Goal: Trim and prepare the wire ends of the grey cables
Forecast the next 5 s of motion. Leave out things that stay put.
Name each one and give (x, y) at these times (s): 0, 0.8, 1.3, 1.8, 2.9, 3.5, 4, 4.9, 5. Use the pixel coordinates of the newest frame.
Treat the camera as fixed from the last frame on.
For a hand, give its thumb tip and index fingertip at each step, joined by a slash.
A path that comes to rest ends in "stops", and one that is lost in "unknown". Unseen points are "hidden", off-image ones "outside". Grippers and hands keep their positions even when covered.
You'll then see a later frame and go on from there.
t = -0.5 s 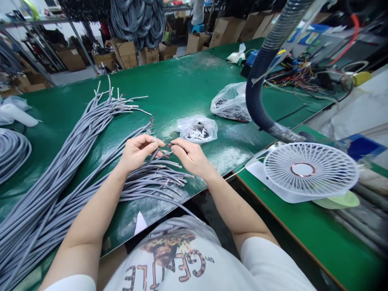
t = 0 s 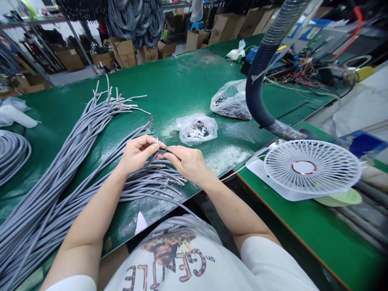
small black snips: (168, 152) (180, 151) (205, 123) (190, 152) (178, 160) (182, 164) (176, 159) stops
grey cable: (152, 150) (153, 150) (159, 150) (165, 156) (158, 172) (163, 165) (160, 166) (158, 176) (158, 177)
left hand: (160, 146)/(159, 148) (162, 146)/(161, 149) (170, 154)/(166, 143) (173, 160)/(168, 157) (163, 170)/(159, 170) (169, 166)/(165, 165) (162, 167)/(159, 168) (159, 179)/(157, 178) (158, 181)/(157, 179)
right hand: (164, 154)/(163, 153) (167, 153)/(167, 150) (199, 127)/(199, 125) (175, 156)/(175, 152) (166, 167)/(166, 168) (171, 164)/(169, 164) (166, 164)/(165, 165) (165, 168)/(164, 168) (165, 169)/(165, 170)

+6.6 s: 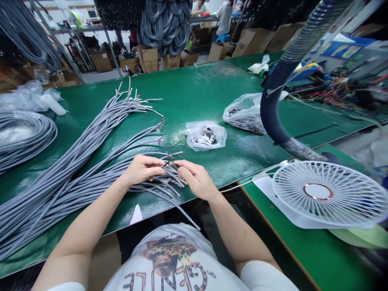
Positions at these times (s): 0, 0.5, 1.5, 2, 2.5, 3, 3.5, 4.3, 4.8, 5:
small black snips: (173, 166) (175, 171) (181, 172) (179, 175) (183, 176) (188, 172) (220, 137) (186, 159) (184, 159) (192, 148)
grey cable: (160, 166) (163, 169) (169, 166) (169, 168) (169, 167) (169, 166) (165, 168) (166, 167) (168, 156) (169, 156)
left hand: (166, 172)/(167, 167) (167, 174)/(169, 170) (176, 165)/(173, 168) (177, 164)/(172, 168) (178, 162)/(173, 166) (177, 160)/(175, 164) (170, 175)/(173, 172) (171, 174)/(171, 173) (170, 156)/(169, 157) (171, 160)/(171, 160)
right hand: (178, 167)/(170, 166) (173, 175)/(167, 168) (175, 175)/(177, 182) (175, 179)/(176, 185) (175, 178)/(179, 183) (177, 176)/(180, 176) (210, 137)/(211, 137) (172, 167)/(177, 170) (172, 157)/(172, 150) (177, 150)/(176, 154)

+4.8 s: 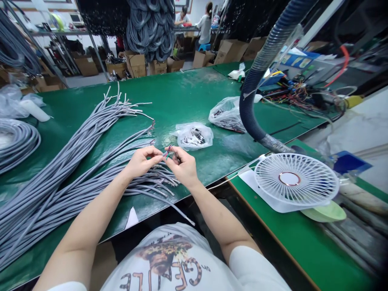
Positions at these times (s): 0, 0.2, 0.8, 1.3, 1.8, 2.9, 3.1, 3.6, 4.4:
small black snips: (176, 158) (184, 148) (193, 154) (204, 156) stops
thin black-handled pick tool: (184, 162) (184, 162) (184, 162) (180, 160) (183, 159) (176, 162) (178, 163) (181, 159) (152, 151)
grey cable: (161, 157) (162, 157) (137, 146) (143, 156) (141, 155) hidden hidden hidden hidden
left hand: (163, 157)/(162, 158) (164, 160)/(165, 160) (136, 141)/(134, 133) (144, 165)/(142, 165) (142, 161)/(140, 156) (109, 168)/(111, 167) (112, 161)/(111, 159) (149, 151)/(144, 151) (140, 149)/(140, 152)
right hand: (165, 157)/(165, 151) (169, 150)/(168, 154) (189, 155)/(192, 153) (182, 164)/(180, 162) (186, 162)/(182, 159) (183, 163)/(180, 162) (185, 163)/(181, 163) (184, 159)/(182, 160) (159, 157)/(153, 154)

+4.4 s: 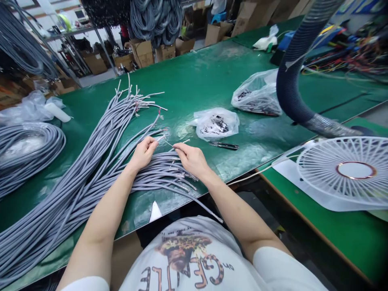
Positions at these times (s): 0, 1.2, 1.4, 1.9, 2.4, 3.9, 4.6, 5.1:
right hand: (177, 150)/(171, 148) (173, 151)/(167, 152) (176, 149)/(170, 149) (174, 149)/(169, 150) (172, 149)/(167, 150) (169, 151)/(160, 149) (177, 147)/(172, 146) (177, 148)/(173, 147)

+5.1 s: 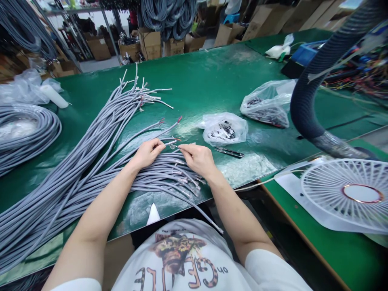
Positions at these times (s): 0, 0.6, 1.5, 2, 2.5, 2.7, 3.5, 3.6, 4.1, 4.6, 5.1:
thin black-handled pick tool: (178, 146) (176, 147) (169, 142) (167, 142) (168, 142) (167, 141) (166, 141) (165, 141) (166, 140) (163, 142) (164, 142)
grey cable: (166, 144) (168, 146) (161, 140) (161, 139) (161, 139) (161, 139) (161, 141) (161, 141) (158, 140) stops
left hand: (165, 146)/(162, 150) (167, 149)/(164, 152) (159, 140)/(161, 145) (161, 140)/(159, 146) (160, 140)/(159, 145) (160, 140)/(158, 145) (161, 142)/(162, 144) (161, 141)/(162, 144) (159, 137)/(159, 145) stops
right hand: (182, 149)/(177, 148) (177, 149)/(174, 152) (172, 147)/(167, 148) (172, 146)/(166, 149) (172, 145)/(166, 148) (172, 146)/(167, 149) (167, 143)/(165, 148) (167, 142)/(165, 148) (170, 144)/(161, 146) stops

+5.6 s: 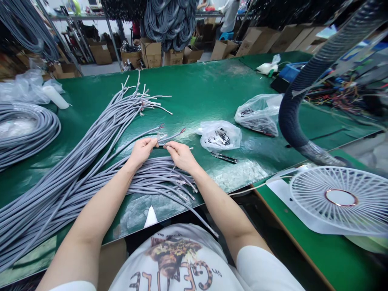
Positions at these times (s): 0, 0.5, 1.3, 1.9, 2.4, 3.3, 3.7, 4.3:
thin black-handled pick tool: (164, 145) (165, 145) (166, 146) (166, 146) (167, 145) (174, 147) stops
left hand: (159, 139)/(158, 148) (160, 141)/(158, 149) (160, 141)/(160, 149) (160, 141)/(160, 149) (165, 147)/(163, 153) stops
right hand: (167, 147)/(161, 149) (167, 147)/(160, 148) (171, 148)/(168, 154) (170, 148)/(166, 153) (169, 146)/(164, 151) (181, 149)/(175, 149) (178, 149)/(173, 149) (177, 148)/(171, 147)

